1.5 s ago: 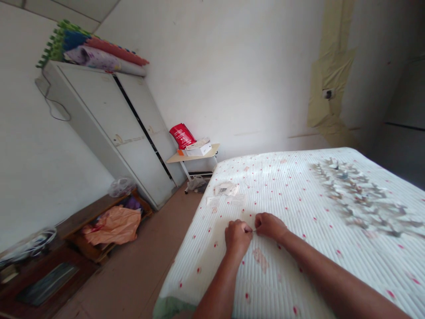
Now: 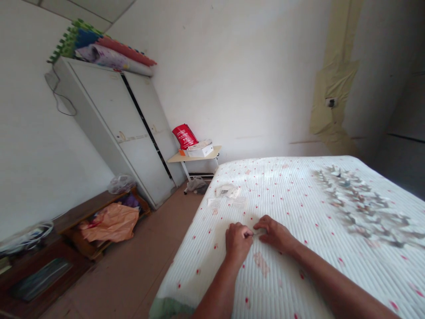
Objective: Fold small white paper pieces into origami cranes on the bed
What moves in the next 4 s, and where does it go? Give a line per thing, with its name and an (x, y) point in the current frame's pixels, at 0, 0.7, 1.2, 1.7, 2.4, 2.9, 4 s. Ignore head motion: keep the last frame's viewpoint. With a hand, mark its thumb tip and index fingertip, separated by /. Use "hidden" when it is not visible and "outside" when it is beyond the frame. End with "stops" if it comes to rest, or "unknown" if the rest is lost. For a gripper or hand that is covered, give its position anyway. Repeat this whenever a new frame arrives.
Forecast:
folded white paper: (258, 233) (255, 232) (254, 233) (252, 233) (251, 231) stops
right hand: (266, 237)/(256, 230) (265, 235)/(258, 234) (263, 233)/(257, 235) (263, 232)/(258, 234) (260, 232)/(257, 233) stops

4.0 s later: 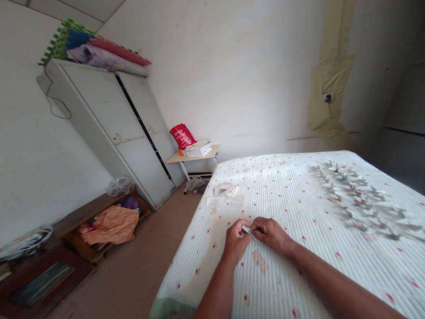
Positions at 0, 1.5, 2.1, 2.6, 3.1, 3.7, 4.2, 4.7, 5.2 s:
left hand: (246, 237)/(251, 229) (246, 234)/(249, 226) (248, 237)/(251, 227) (247, 235)/(248, 225) (247, 236)/(250, 222) (246, 235)/(248, 220) stops

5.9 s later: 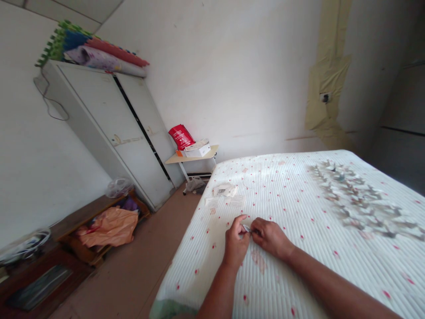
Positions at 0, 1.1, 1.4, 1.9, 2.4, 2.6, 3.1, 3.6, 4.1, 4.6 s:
left hand: (246, 234)/(247, 218) (245, 232)/(247, 233) (245, 232)/(248, 231) (247, 231)/(248, 231) (248, 231)/(248, 230) (246, 229)/(246, 226) (249, 231)/(249, 230) (250, 235)/(248, 236) (249, 236)/(248, 236) (248, 236)/(246, 231)

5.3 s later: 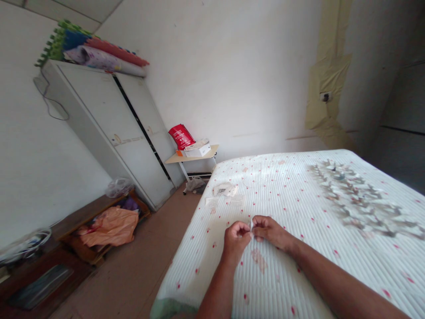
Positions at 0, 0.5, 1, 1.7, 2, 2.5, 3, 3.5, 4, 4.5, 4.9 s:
folded white paper: (251, 227) (250, 226) (251, 227) (250, 227) (250, 228) (251, 230) (254, 231) (256, 235) (255, 231) stops
left hand: (250, 235)/(249, 233) (249, 233)/(247, 233) (251, 231)/(248, 233) (250, 233)/(244, 230) (249, 233)/(243, 231) (251, 233)/(244, 227) (250, 233)/(251, 229) (249, 240)/(258, 241) (254, 245)/(256, 246) stops
right hand: (253, 232)/(255, 233) (252, 232)/(254, 233) (251, 232)/(254, 232) (252, 232)/(254, 233) (251, 230)/(255, 233) (252, 229)/(254, 229) (259, 232)/(260, 233) (258, 231)/(261, 235) (257, 230)/(260, 226) stops

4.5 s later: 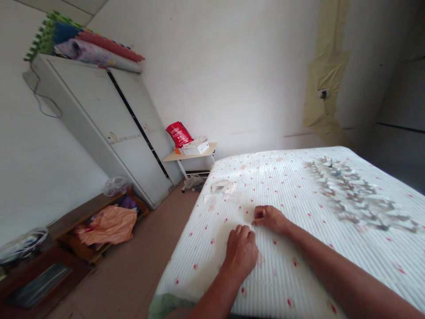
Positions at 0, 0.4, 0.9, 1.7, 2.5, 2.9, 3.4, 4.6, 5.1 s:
left hand: (252, 242)/(254, 241) (251, 242)/(254, 239) (252, 242)/(254, 240) (252, 242)/(254, 240) (251, 242)/(254, 238) (251, 244)/(255, 241) (251, 249)/(252, 250) stops
right hand: (254, 223)/(257, 222) (256, 224)/(256, 222) (256, 220)/(258, 220) (257, 220)/(253, 220) (259, 220)/(255, 222) (255, 227)/(250, 230) (258, 230)/(252, 229) (256, 227)/(251, 227) (257, 224)/(252, 224)

